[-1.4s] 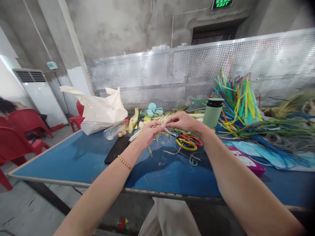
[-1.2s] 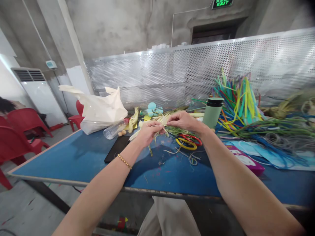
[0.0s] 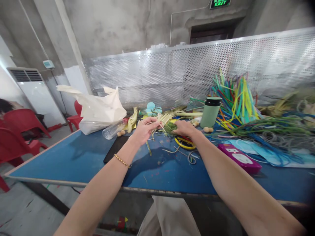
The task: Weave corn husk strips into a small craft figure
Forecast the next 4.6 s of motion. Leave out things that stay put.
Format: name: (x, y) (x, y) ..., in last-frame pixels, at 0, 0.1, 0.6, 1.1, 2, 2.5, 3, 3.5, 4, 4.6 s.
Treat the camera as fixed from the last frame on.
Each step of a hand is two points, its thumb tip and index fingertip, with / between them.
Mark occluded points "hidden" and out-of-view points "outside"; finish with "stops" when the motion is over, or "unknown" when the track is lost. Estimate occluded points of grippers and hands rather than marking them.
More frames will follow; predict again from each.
pale corn husk strip figure: (158, 125) (159, 126) (154, 123) (155, 123) (157, 123) (154, 123) (150, 122) (159, 125) (158, 125) (157, 121)
tangled bundle of green fibers: (170, 127) (172, 122) (179, 106) (167, 111) (168, 113) (186, 104) (182, 115) (176, 134) stops
left hand: (160, 123)/(158, 123) (163, 126)/(161, 126) (159, 123)/(156, 123) (158, 121)/(156, 121) (158, 122)/(156, 121) (156, 122)/(154, 122) (152, 120)/(151, 120) (158, 126)/(157, 125) (159, 126)/(157, 127) (157, 122)/(156, 122)
right hand: (174, 130)/(175, 128) (178, 123)/(176, 122) (181, 106)/(181, 107) (168, 111)/(172, 114) (169, 114)/(173, 117) (189, 106)/(188, 105) unknown

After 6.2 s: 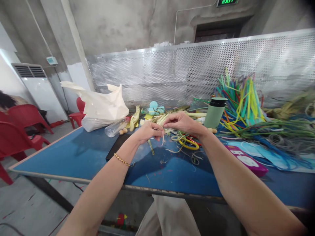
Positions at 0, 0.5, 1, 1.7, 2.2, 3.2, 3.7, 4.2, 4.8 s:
pale corn husk strip figure: (163, 130) (160, 122) (156, 122) (163, 128) (158, 122) (157, 122) (156, 122) (164, 127) (162, 122)
left hand: (165, 135)/(164, 136) (162, 123)/(160, 123) (157, 122)/(155, 122) (165, 130)/(165, 130) (160, 120)/(157, 120) (158, 120)/(158, 120) (156, 121)/(158, 120) (165, 128)/(164, 129) (164, 124)/(160, 123)
right hand: (164, 127)/(163, 129) (162, 122)/(163, 125) (160, 123)/(158, 125) (165, 124)/(165, 124) (160, 124)/(161, 125) (159, 122)/(159, 126) (158, 123)/(158, 127) (163, 122)/(165, 123) (161, 120)/(163, 123)

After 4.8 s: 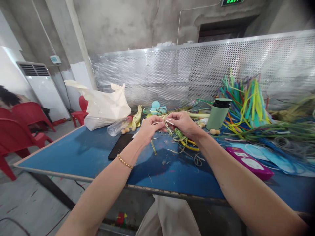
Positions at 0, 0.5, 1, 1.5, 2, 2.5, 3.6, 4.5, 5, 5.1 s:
left hand: (167, 124)/(163, 123) (164, 122)/(162, 120) (161, 119)/(160, 119) (161, 120)/(160, 119) (160, 118)/(158, 118) (163, 128)/(165, 129) (164, 121)/(161, 120) (160, 121)/(161, 121) (164, 124)/(162, 122) (163, 124)/(161, 122)
right hand: (165, 121)/(166, 123) (163, 121)/(165, 124) (161, 119)/(161, 119) (161, 119)/(162, 120) (161, 119)/(161, 121) (166, 122)/(164, 124) (162, 120)/(162, 123) (163, 121)/(160, 124) (164, 122)/(164, 125) (164, 123)/(164, 123)

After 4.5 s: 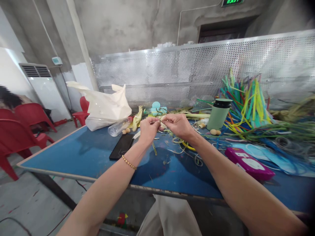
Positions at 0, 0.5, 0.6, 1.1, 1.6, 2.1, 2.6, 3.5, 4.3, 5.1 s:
left hand: (161, 122)/(161, 122) (164, 124)/(162, 123) (164, 124)/(162, 123) (163, 124)/(160, 123) (160, 125)/(161, 121) (161, 125)/(162, 123) (159, 128)/(161, 128) (162, 126)/(163, 129) (162, 124)/(161, 128) (161, 123)/(161, 126)

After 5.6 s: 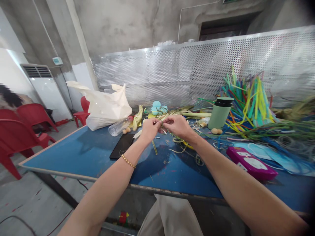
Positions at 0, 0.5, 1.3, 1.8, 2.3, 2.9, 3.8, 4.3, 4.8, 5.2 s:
left hand: (162, 122)/(162, 126) (163, 124)/(162, 126) (166, 122)/(163, 125) (165, 124)/(162, 123) (162, 124)/(163, 122) (161, 124)/(163, 121) (162, 124)/(163, 122) (161, 124)/(162, 123) (161, 123)/(161, 122) (163, 123)/(164, 120)
right hand: (163, 125)/(163, 127) (165, 125)/(164, 126) (164, 125)/(162, 126) (165, 123)/(162, 124) (166, 124)/(164, 125) (165, 123)/(161, 123) (170, 121)/(167, 119) (170, 120)/(167, 118) (165, 122)/(163, 123) (166, 122)/(164, 123)

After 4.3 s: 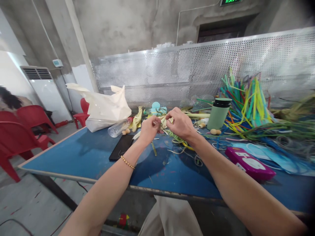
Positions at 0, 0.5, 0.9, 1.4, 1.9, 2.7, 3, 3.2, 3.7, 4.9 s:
pale corn husk strip figure: (162, 122) (160, 121) (160, 121) (159, 121) (155, 122) (151, 123) (152, 123) (162, 122) (162, 122) (160, 124)
left hand: (160, 126)/(161, 124) (160, 124)/(160, 123) (162, 124)/(163, 121) (159, 122)/(159, 122) (156, 122)/(156, 121) (151, 122)/(151, 120) (153, 121)/(153, 119) (159, 123)/(158, 121) (163, 127)/(161, 123) (160, 122)/(159, 126)
right hand: (169, 121)/(165, 119) (164, 124)/(162, 124) (165, 124)/(163, 124) (165, 121)/(163, 123) (166, 122)/(164, 122) (166, 124)/(165, 125) (167, 124)/(166, 124) (165, 123)/(166, 122) (165, 121)/(166, 120) (161, 123)/(166, 129)

